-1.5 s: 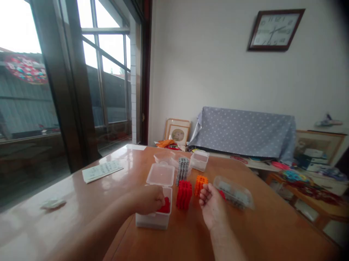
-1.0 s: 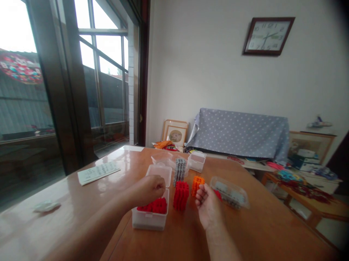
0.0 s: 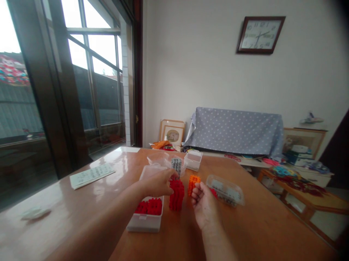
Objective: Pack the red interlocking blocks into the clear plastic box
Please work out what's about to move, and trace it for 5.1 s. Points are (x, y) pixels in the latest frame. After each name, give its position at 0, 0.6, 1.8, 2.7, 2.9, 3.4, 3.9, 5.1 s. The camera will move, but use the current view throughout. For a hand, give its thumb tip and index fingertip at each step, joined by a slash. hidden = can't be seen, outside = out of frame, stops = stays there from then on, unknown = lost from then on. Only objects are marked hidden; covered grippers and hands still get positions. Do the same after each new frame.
red interlocking block: (177, 184) (146, 194) (141, 208) (143, 209) (143, 209) (143, 209) hidden hidden
red interlocking block: hidden (178, 187) (178, 187) (178, 187) (178, 187) (177, 182) (153, 194) (155, 203)
left hand: (169, 192)/(178, 180) (138, 203)/(147, 192) (143, 198)/(144, 206) (174, 195)/(177, 181) (175, 194)/(178, 180) (172, 189)/(175, 180) (145, 201)/(150, 194) (147, 206)/(151, 203)

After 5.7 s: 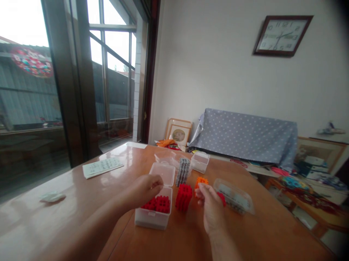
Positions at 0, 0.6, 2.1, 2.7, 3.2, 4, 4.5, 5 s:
red interlocking block: (185, 189) (185, 189) (152, 196) (148, 199) stops
left hand: (161, 187)/(161, 191) (150, 181)/(150, 185) (146, 182)/(146, 186) (144, 187)/(148, 183) (144, 187)/(148, 184) (145, 185)/(148, 184) stops
right hand: (200, 186)/(200, 186) (187, 195)/(190, 183) (151, 203)/(153, 190) (146, 208)/(147, 201) (158, 192)/(154, 187) (191, 179)/(192, 174) (183, 194)/(188, 180) (184, 192)/(189, 179)

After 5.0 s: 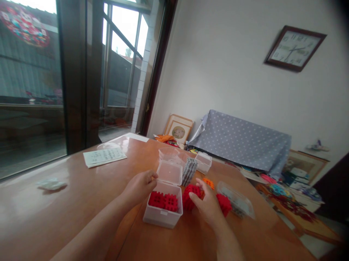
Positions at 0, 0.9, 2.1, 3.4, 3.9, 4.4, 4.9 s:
red interlocking block: (194, 191) (171, 199) stops
red interlocking block: hidden hidden (191, 192) (176, 191) (159, 195) (157, 197) (157, 197)
right hand: (193, 192)/(197, 179) (171, 202)/(175, 186) (199, 187)/(196, 183) (176, 199)/(179, 187) (158, 204)/(160, 191) (168, 192)/(163, 189) (161, 196)/(154, 199)

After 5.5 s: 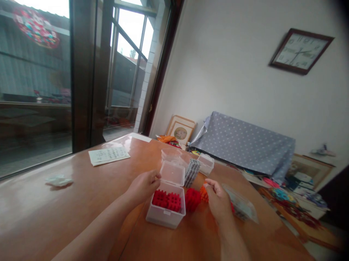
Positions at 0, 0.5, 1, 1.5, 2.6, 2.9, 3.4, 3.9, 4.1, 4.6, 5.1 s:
red interlocking block: (194, 194) (194, 194) (196, 194) (178, 193) (175, 198) stops
right hand: (207, 184)/(205, 180) (196, 200)/(198, 187) (197, 201)/(198, 190) (179, 204)/(179, 187) (197, 200)/(199, 187) (195, 200)/(197, 186) (195, 202)/(196, 191) (196, 202)/(197, 190) (196, 202)/(197, 193) (197, 201)/(200, 189) (197, 198)/(200, 190)

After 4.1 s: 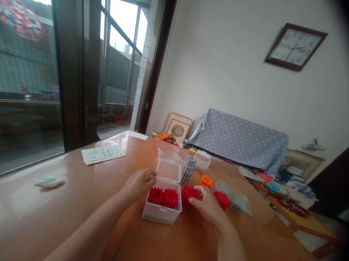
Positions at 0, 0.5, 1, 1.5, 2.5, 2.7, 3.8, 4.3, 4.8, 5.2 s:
red interlocking block: (190, 191) (191, 191) (193, 189) (161, 190) (157, 193) stops
red interlocking block: hidden hidden hidden hidden (188, 192) (189, 192) (172, 192) (171, 195) stops
right hand: (192, 198)/(193, 189) (193, 198)/(196, 186) (193, 194)/(196, 187) (162, 201)/(164, 188) (193, 193)/(196, 185) (191, 198)/(193, 187) (173, 201)/(175, 188) (175, 199)/(174, 190) (186, 189)/(183, 187) (205, 189)/(201, 186)

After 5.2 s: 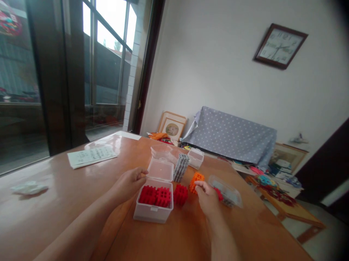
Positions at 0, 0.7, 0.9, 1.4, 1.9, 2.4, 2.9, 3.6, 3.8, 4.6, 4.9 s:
red interlocking block: (181, 190) (181, 190) (182, 190) (181, 191) (169, 186) (152, 190) (149, 192) stops
right hand: (197, 186)/(194, 183) (183, 196)/(182, 185) (183, 197)/(183, 186) (182, 199)/(184, 190) (169, 195)/(172, 183) (152, 199)/(154, 187) (153, 194)/(155, 180) (186, 190)/(185, 184) (183, 196)/(183, 186) (183, 198)/(183, 191) (183, 199)/(183, 191)

